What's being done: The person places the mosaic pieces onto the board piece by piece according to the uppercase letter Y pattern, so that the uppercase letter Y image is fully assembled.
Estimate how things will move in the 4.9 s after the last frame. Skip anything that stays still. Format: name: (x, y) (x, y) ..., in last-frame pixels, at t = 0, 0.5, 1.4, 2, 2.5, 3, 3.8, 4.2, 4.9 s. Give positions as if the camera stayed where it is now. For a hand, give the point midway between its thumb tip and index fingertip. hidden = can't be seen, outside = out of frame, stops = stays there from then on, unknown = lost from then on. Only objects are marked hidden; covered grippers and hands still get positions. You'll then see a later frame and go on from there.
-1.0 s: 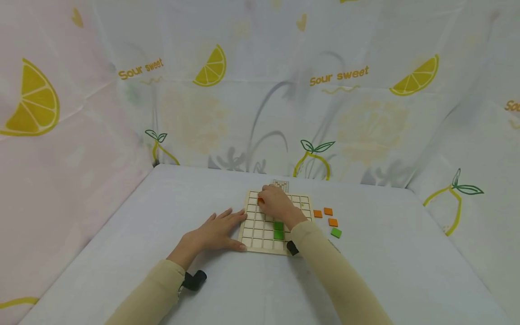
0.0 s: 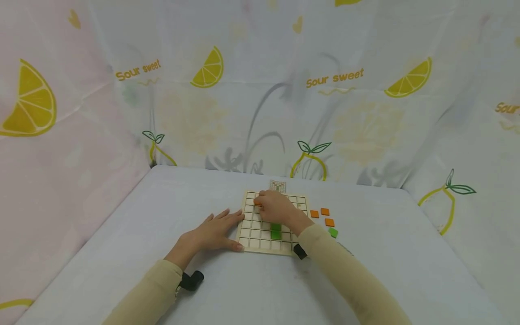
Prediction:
right hand: (254, 208) (257, 212) (267, 218) (276, 218) (284, 219) (291, 219) (306, 223) (315, 225) (324, 230)

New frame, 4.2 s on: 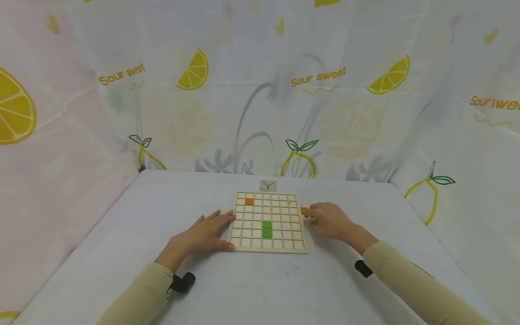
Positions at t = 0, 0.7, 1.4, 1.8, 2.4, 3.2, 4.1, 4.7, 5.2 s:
green square mosaic tile: (323, 226) (323, 226) (324, 227) (324, 226) (323, 227) (317, 223) (307, 218) (298, 216) (290, 215)
right hand: (305, 221) (314, 226) (319, 229) (320, 229) (322, 230) (314, 227) (304, 220) (294, 218) (287, 218)

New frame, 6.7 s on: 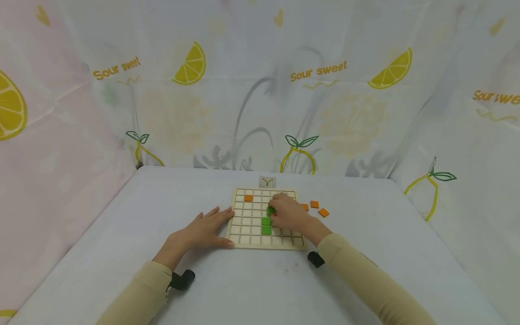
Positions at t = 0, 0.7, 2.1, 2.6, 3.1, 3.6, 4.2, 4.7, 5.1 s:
right hand: (267, 213) (264, 214) (266, 214) (273, 211) (283, 210) (291, 210) (295, 206) (298, 210) (300, 211)

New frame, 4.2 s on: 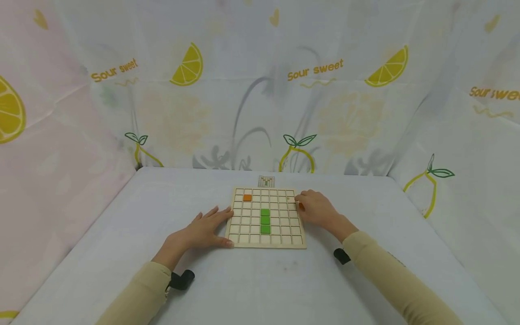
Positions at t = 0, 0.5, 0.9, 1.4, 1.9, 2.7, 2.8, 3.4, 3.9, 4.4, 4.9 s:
orange square mosaic tile: (301, 206) (301, 206) (301, 207) (301, 208) (301, 207) (295, 207) (294, 207) (287, 204) (281, 204) (276, 203) (272, 202)
right hand: (293, 205) (297, 209) (299, 210) (300, 210) (299, 209) (291, 206) (290, 206) (283, 206) (277, 206) (271, 205) (268, 205)

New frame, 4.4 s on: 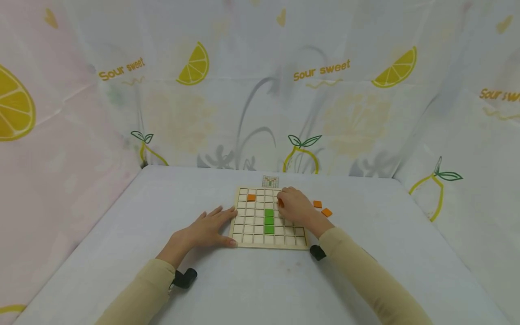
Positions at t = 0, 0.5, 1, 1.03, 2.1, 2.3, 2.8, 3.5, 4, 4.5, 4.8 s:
orange square mosaic tile: (280, 203) (276, 203) (267, 202) (266, 202) (258, 204) stops
right hand: (275, 205) (272, 205) (262, 205) (261, 205) (253, 205) (254, 205) (258, 206) (271, 205) (282, 206) (294, 203) (301, 205)

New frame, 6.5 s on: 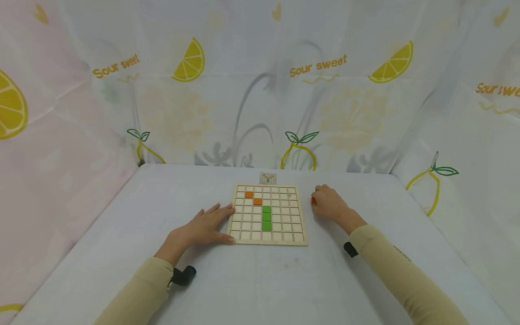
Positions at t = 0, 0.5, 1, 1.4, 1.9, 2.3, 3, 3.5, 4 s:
orange square mosaic tile: (314, 200) (314, 201) (311, 200) (309, 201) (304, 200) (302, 201) (296, 201) (291, 201) (285, 202)
right hand: (311, 203) (312, 204) (307, 203) (304, 203) (300, 202) (298, 203) (291, 203) (286, 203) (280, 203)

